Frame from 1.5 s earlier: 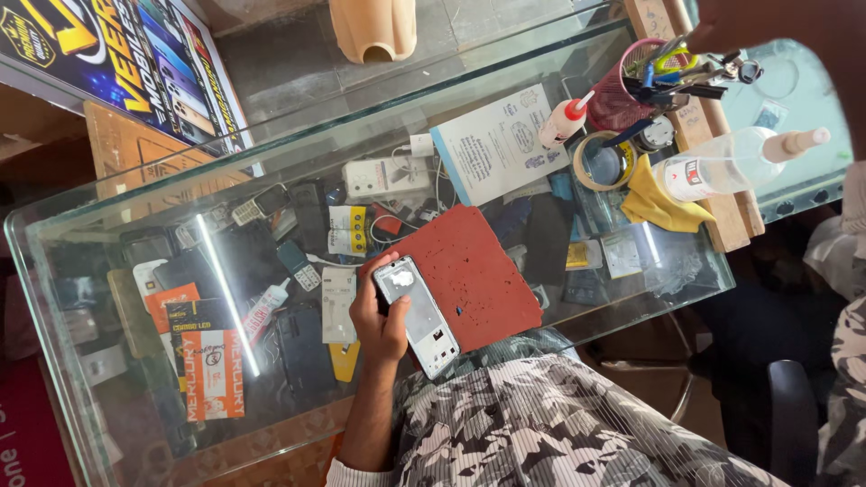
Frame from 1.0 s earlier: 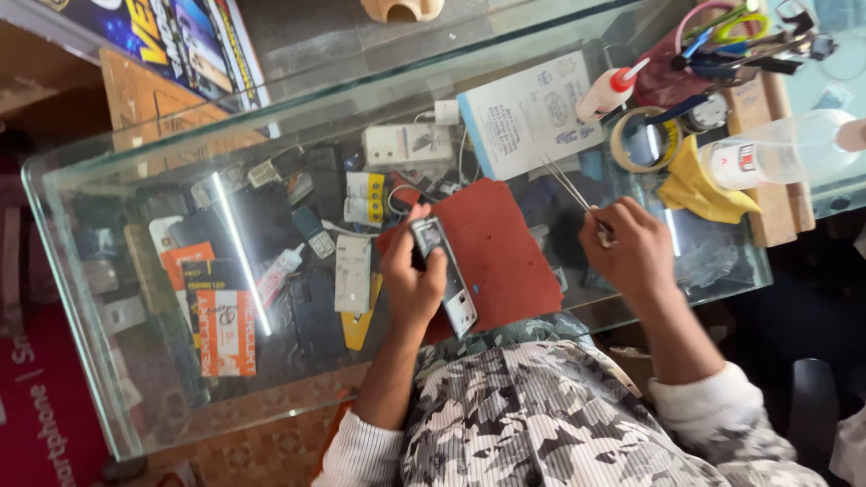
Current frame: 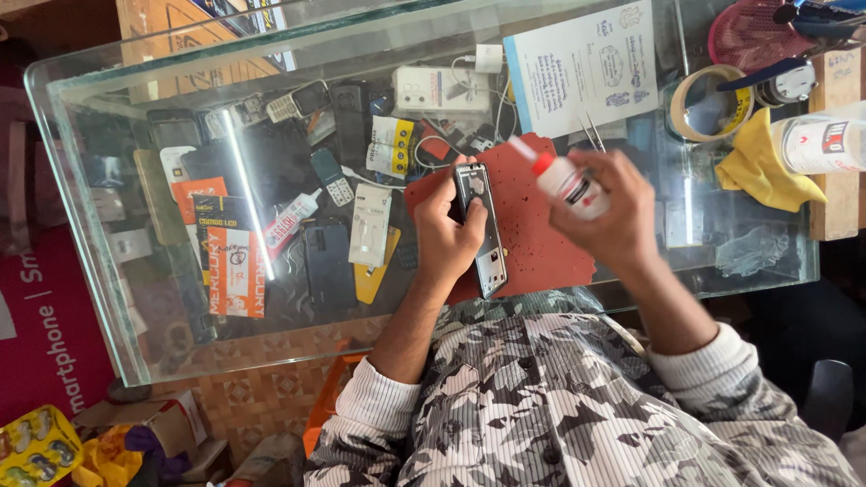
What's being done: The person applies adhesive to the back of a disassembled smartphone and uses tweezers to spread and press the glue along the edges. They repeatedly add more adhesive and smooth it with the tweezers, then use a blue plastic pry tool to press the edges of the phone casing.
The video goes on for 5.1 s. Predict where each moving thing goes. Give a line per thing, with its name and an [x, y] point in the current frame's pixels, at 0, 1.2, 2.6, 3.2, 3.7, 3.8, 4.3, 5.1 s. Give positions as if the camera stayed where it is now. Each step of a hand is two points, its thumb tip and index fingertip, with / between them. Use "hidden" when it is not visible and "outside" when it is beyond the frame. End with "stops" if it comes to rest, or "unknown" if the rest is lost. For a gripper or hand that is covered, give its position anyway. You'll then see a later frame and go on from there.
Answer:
disassembled smartphone: [482, 230] [481, 229] [466, 214] [468, 214] stops
white glue bottle with red cap: [571, 187] [544, 201] [560, 305] [571, 305] [574, 289] [579, 282] [569, 270] [548, 228]
left hand: [474, 200]/[464, 157] [474, 199]/[463, 157] [454, 196]/[435, 150] [456, 189]/[435, 145] [456, 189]/[437, 144] [456, 187]/[440, 143] stops
right hand: [561, 196]/[577, 153] [534, 216]/[543, 172] [554, 323]/[555, 278] [559, 321]/[563, 276] [567, 304]/[572, 262] [568, 297]/[575, 257] [560, 284]/[567, 243] [538, 241]/[550, 205]

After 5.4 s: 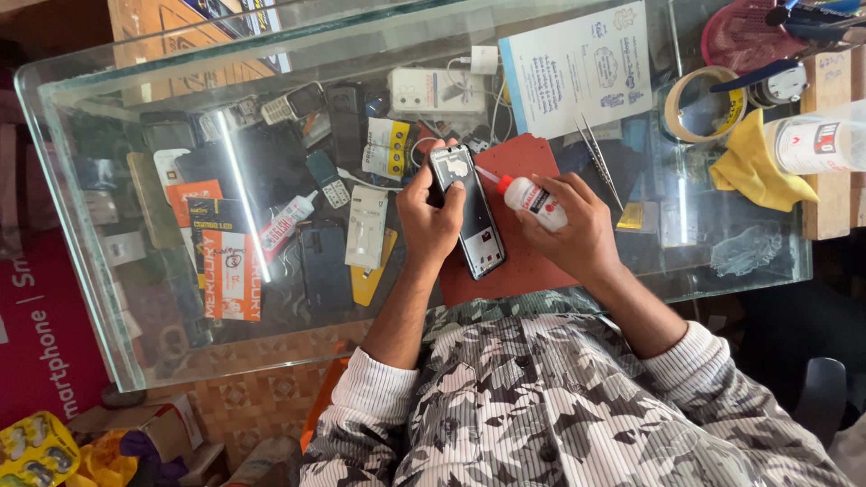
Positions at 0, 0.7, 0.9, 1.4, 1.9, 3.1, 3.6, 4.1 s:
disassembled smartphone: [470, 211] [466, 218] [465, 217] [468, 217] [472, 214] [479, 226] stops
white glue bottle with red cap: [533, 203] [669, 139] [670, 141] stops
metal tweezers: [601, 164] [601, 164] [601, 164] [586, 165] [574, 204] [521, 198] [521, 202] [523, 206]
left hand: [455, 184]/[441, 140] [454, 190]/[444, 147] [454, 191]/[443, 148] [456, 188]/[446, 145] [459, 186]/[451, 143] [467, 198]/[459, 154] stops
right hand: [522, 214]/[535, 178] [646, 149]/[691, 120] [647, 152]/[702, 128] [596, 185]/[609, 177] [543, 188]/[549, 181] [493, 182]/[494, 170] [492, 181]/[492, 168] [496, 186]/[497, 176]

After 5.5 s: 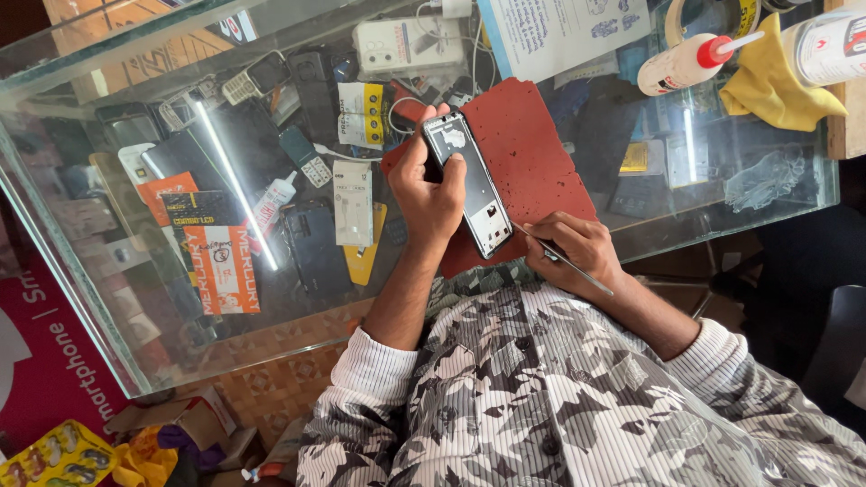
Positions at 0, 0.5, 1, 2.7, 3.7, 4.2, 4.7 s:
metal tweezers: [564, 261] [561, 257] [550, 248] hidden hidden hidden hidden
right hand: [531, 239]/[532, 231] [526, 231]/[529, 225] [519, 226]/[520, 221] outside outside outside outside

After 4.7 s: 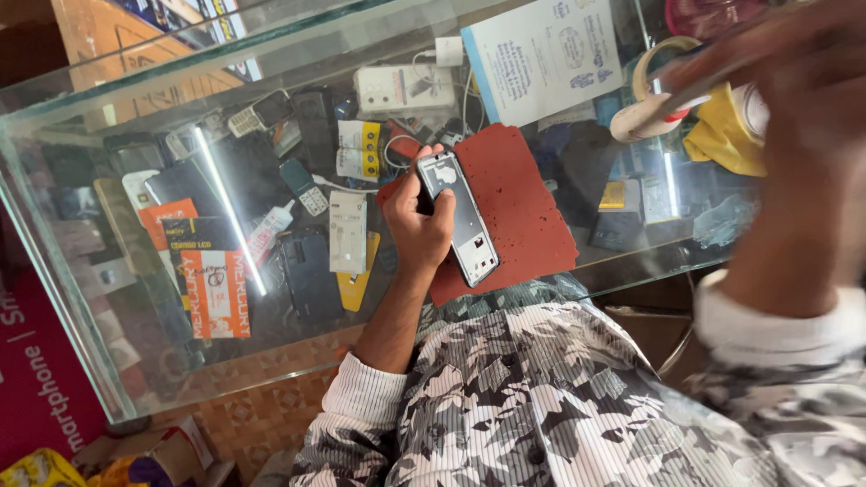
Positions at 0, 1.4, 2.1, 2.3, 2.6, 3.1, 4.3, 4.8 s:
right hand: [736, 28]/[718, 49] [475, 168]/[467, 153] [478, 171]/[469, 156] [476, 171]/[468, 155] [473, 173]/[470, 158] [479, 180]/[472, 166] [494, 216]/[485, 195] [493, 204]/[480, 176]

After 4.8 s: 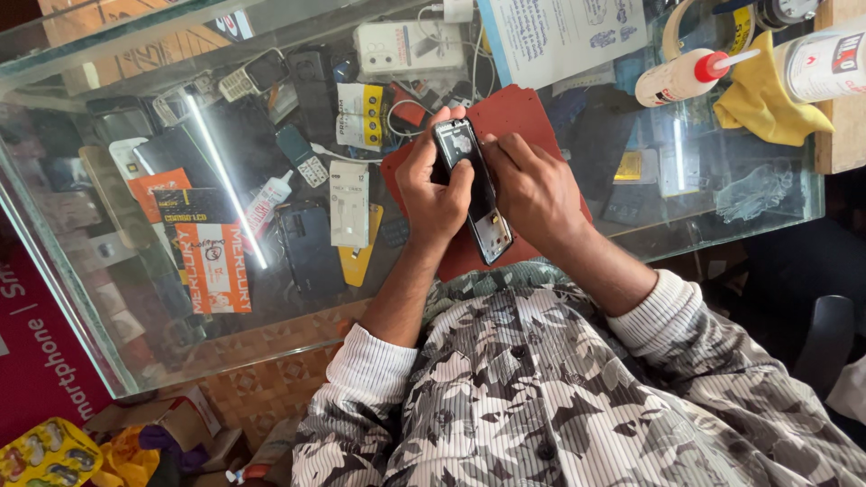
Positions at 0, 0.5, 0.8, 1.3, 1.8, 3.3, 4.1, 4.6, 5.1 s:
thin pry tool: hidden hidden hidden [527, 199] [552, 252] [531, 248] [538, 247] stops
right hand: [502, 175]/[489, 144] [500, 170]/[489, 147] [494, 162]/[483, 132] [529, 202]/[513, 180] [541, 244]/[540, 234] [532, 245]/[521, 219] [526, 240]/[516, 214] [532, 234]/[523, 218] [534, 233]/[526, 221]

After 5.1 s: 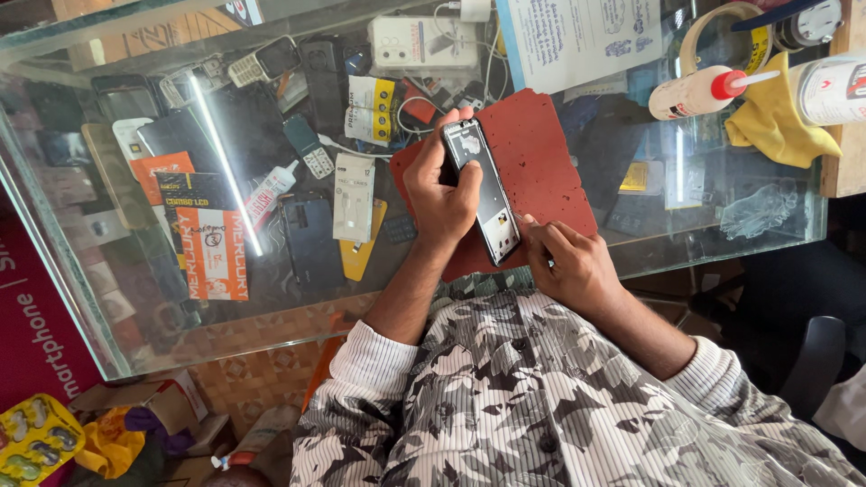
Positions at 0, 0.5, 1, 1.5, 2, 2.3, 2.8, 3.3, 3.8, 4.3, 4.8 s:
thin pry tool: [544, 253] [538, 243] hidden hidden hidden hidden [537, 236] hidden hidden hidden hidden
right hand: [536, 239]/[529, 226] [532, 235]/[525, 221] [529, 232]/[521, 209] [527, 231]/[519, 202] [524, 225]/[516, 196] [521, 224]/[514, 192] [528, 222]/[518, 205] [523, 225]/[516, 197] [522, 220]/[514, 195] [521, 216]/[511, 192] [520, 210]/[508, 186]

